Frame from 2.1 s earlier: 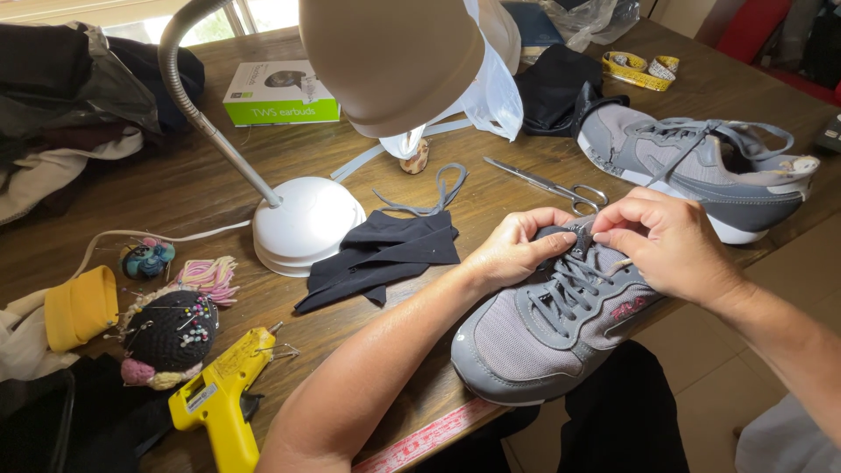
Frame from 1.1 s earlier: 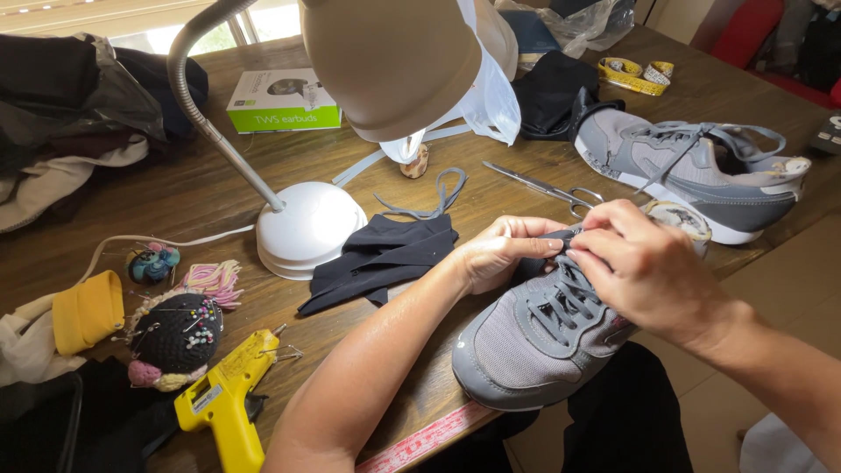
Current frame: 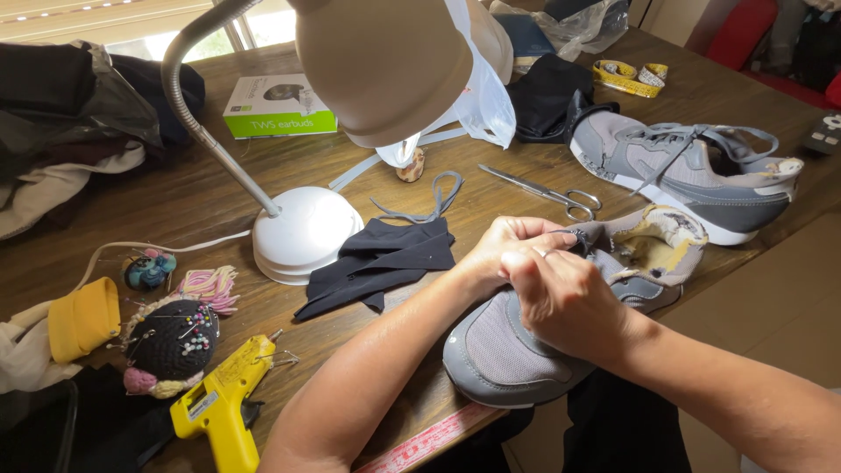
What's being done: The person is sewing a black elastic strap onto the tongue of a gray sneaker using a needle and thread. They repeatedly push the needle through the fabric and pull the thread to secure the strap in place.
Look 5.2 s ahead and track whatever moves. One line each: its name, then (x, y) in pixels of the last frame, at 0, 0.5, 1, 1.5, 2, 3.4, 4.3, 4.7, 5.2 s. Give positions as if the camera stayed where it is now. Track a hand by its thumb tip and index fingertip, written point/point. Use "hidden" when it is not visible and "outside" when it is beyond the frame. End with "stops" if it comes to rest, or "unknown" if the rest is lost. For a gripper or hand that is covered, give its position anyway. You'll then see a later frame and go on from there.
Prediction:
gray sneaker: (541, 328) (553, 315) stops
black elastic strap: (573, 238) (569, 254) (560, 239) (560, 239) (559, 239) (558, 240) (553, 240) (539, 265) (536, 261)
sewing needle: hidden (563, 239) (589, 241) (591, 243) (590, 241) (593, 245) hidden hidden hidden
right hand: (521, 267)/(515, 266) (570, 243)/(566, 218) (610, 241)/(598, 231) (618, 247)/(605, 240) (612, 241)/(603, 239) (607, 245)/(610, 241) (588, 243)/(586, 252) (578, 238)/(568, 235) (589, 236)/(580, 238)

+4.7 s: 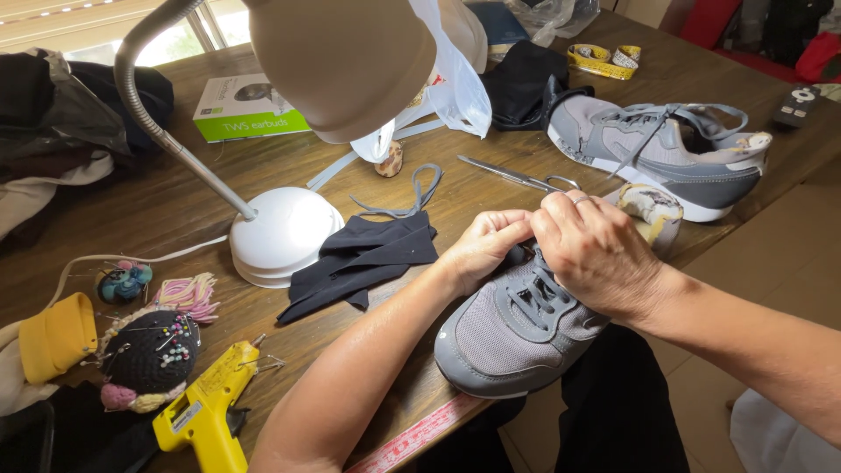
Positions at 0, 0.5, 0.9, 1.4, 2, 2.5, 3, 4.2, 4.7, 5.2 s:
black elastic strap: (520, 252) (517, 249) (514, 252) (513, 251) (515, 249) (512, 248) (538, 239) (536, 228) stops
sewing needle: hidden hidden hidden hidden hidden hidden (533, 218) (561, 231) stops
left hand: (539, 225)/(550, 227) (537, 227)/(548, 227) (536, 224)/(545, 229) (532, 226)/(538, 232) (531, 224)/(540, 224) (534, 224)/(540, 224) (542, 227)/(542, 231) (543, 239)/(538, 244) stops
right hand: (556, 223)/(546, 221) (568, 221)/(558, 223) (555, 222)/(545, 224) (546, 225)/(547, 231) (540, 226)/(541, 215) (539, 210)/(541, 209) (542, 188)/(541, 197) (582, 229)/(577, 233) stops

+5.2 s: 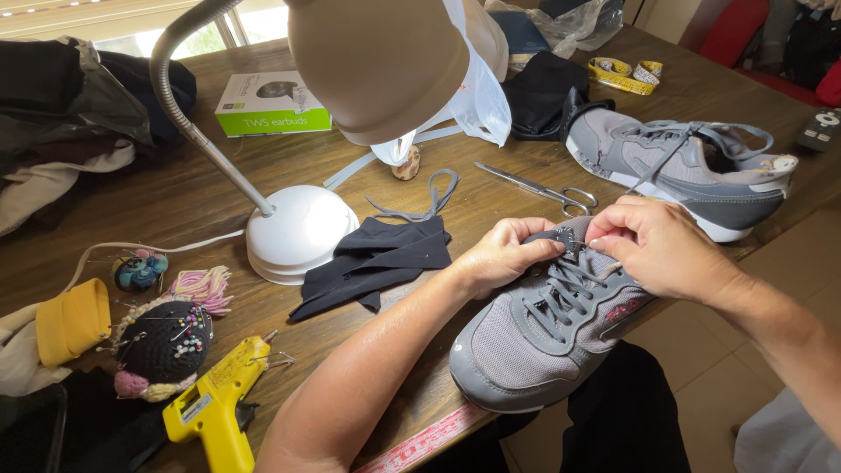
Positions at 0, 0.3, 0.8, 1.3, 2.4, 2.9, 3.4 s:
left hand: (564, 247)/(560, 250) (563, 247)/(561, 249) (565, 247)/(564, 246) (565, 249)/(565, 249) (576, 250)/(573, 238) (560, 244)/(561, 247) (530, 203)/(556, 231)
right hand: (595, 241)/(593, 245) (598, 240)/(596, 245) (591, 241)/(589, 244) (600, 243)/(603, 244) (596, 241)/(599, 244) (598, 242)/(599, 249) (572, 241)/(566, 232)

